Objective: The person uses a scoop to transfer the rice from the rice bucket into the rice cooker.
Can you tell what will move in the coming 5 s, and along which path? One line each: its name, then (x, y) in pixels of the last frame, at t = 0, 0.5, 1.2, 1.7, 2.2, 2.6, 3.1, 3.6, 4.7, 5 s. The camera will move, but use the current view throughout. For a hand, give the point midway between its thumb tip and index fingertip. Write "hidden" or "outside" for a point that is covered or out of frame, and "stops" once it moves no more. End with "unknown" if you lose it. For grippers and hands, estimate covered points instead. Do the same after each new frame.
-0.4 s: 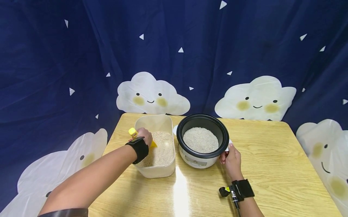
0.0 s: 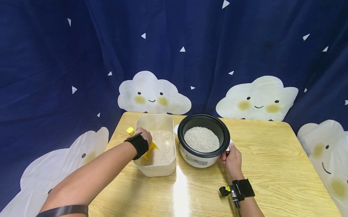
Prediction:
yellow plastic scoop: (149, 148) (150, 151) (153, 154) (153, 153) (155, 154) (155, 154) (157, 155) (157, 155) (160, 154) (160, 153)
left hand: (143, 145) (145, 147) (150, 150) (152, 150) (153, 152) (154, 151) (157, 152) (156, 152) (159, 150) (158, 149)

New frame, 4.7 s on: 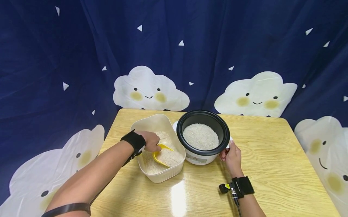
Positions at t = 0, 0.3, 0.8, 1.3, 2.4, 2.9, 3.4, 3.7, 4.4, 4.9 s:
yellow plastic scoop: (158, 153) (159, 152) (158, 150) (157, 148) (154, 144) (152, 143) (150, 141) (152, 139) (162, 130) (173, 125)
left hand: (157, 148) (156, 147) (155, 147) (154, 145) (151, 140) (147, 141) (145, 140) (146, 139) (154, 131) (168, 127)

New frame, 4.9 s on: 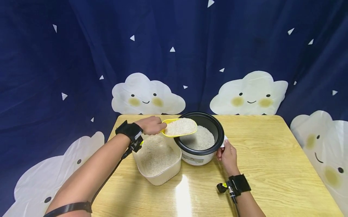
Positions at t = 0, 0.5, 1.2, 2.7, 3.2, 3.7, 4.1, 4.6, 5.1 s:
yellow plastic scoop: (167, 127) (174, 122) (178, 119) (184, 116) (186, 113) (186, 110) (188, 110) (184, 112) (169, 111)
left hand: (163, 129) (169, 123) (171, 122) (177, 121) (178, 118) (178, 114) (180, 114) (175, 115) (160, 115)

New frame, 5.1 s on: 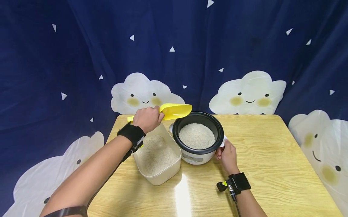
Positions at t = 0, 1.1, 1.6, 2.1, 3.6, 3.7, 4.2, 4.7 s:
yellow plastic scoop: (169, 111) (143, 120) (141, 122) (143, 127) (152, 134) (153, 133) (154, 137) (155, 140)
left hand: (160, 115) (133, 124) (132, 125) (133, 128) (143, 136) (143, 137) (144, 139) (147, 140)

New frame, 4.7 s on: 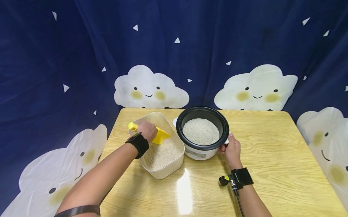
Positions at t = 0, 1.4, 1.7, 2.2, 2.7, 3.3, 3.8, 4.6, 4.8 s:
yellow plastic scoop: (158, 135) (158, 137) (159, 137) (159, 141) (161, 144) (160, 148) stops
left hand: (150, 135) (150, 135) (151, 136) (154, 140) (155, 142) (156, 145) stops

